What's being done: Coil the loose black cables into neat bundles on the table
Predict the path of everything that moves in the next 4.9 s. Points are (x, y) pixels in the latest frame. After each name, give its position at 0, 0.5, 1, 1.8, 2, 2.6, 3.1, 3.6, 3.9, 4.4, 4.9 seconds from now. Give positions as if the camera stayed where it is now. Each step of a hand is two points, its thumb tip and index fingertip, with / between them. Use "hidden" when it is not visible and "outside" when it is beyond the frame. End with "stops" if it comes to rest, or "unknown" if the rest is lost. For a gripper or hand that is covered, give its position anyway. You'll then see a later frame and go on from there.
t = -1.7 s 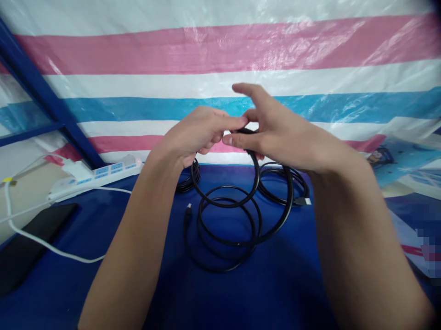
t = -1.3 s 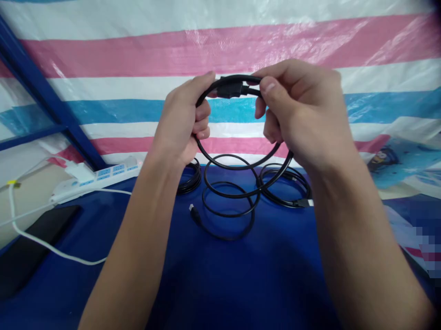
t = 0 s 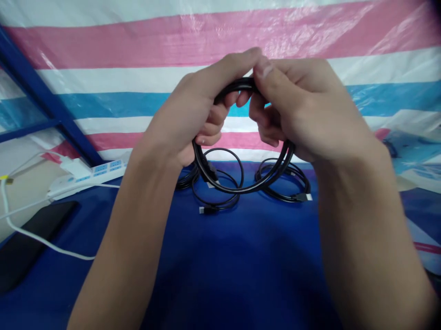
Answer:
black HDMI cable: (243, 142) (236, 144) (214, 91) (256, 81) (255, 128) (255, 155) (258, 142) (276, 137) (270, 97) (254, 102) (242, 138)
left hand: (253, 48)/(240, 93) (236, 53)/(215, 104) outside/(155, 63) (220, 11)/(192, 80) (259, 59)/(235, 107) (280, 91)/(264, 112) (239, 63)/(230, 102) (285, 18)/(255, 92) (226, 3)/(220, 84) outside/(216, 58) (251, 51)/(225, 100)
right hand: (254, 59)/(254, 107) (249, 63)/(264, 104) (271, 36)/(262, 44) (259, 69)/(280, 77) (253, 109)/(266, 117) (245, 135)/(271, 136) (253, 74)/(245, 104) (269, 61)/(276, 73) unknown

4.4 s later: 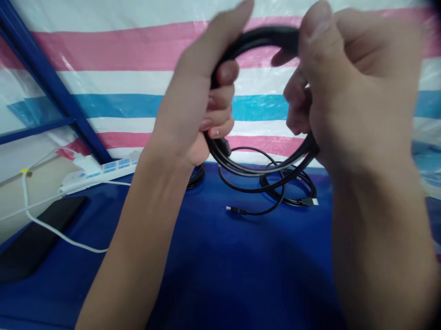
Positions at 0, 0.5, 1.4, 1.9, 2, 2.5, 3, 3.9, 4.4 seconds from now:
black HDMI cable: (263, 110) (250, 142) (255, 110) (211, 69) (223, 73) (259, 127) (283, 120) (282, 85) (298, 67)
left hand: (242, 6)/(230, 70) (262, 63)/(236, 107) (242, 30)/(214, 80) (137, 7)/(152, 70) (147, 12)/(161, 78) (258, 43)/(246, 103) (318, 45)/(251, 105) (225, 49)/(252, 36) (219, 6)/outside

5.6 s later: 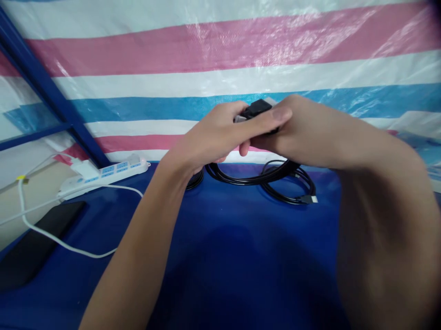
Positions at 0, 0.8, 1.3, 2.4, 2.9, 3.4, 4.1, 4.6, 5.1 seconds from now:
black HDMI cable: (254, 145) (257, 137) (249, 122) (233, 93) (205, 112) (182, 162) (182, 168) (185, 172) (183, 169)
left hand: (289, 109)/(257, 137) (272, 72)/(250, 126) (240, 106)/(226, 116) (218, 79)/(210, 92) (192, 110)/(181, 109) (175, 157)/(170, 157) (178, 162)/(177, 153) (184, 169)/(182, 159) (180, 162)/(178, 155)
right hand: (251, 140)/(251, 153) (266, 118)/(260, 139) (263, 105)/(251, 94) (269, 72)/(280, 81) (225, 116)/(231, 119) (187, 152)/(189, 155) (192, 161)/(193, 153) (189, 166)/(190, 161) (192, 160)/(196, 151)

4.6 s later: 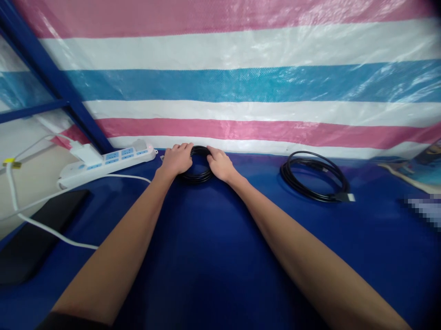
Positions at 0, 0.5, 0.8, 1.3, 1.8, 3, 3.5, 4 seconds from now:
black HDMI cable: (315, 177) (315, 177) (315, 177) (314, 177) (292, 203) (290, 197) (286, 218) (297, 227)
left hand: (196, 158)/(194, 146) (193, 149)/(189, 142) (196, 142)/(195, 136) (247, 167)/(255, 169) (263, 215)/(259, 191) (280, 219)/(287, 232) (270, 206)/(262, 254) (309, 226)/(310, 235)
right hand: (202, 155)/(203, 150) (207, 148)/(210, 137) (214, 145)/(215, 139) (299, 188)/(301, 187) (280, 227)/(260, 212) (315, 212)/(334, 238) (294, 209)/(296, 207) (300, 245)/(293, 237)

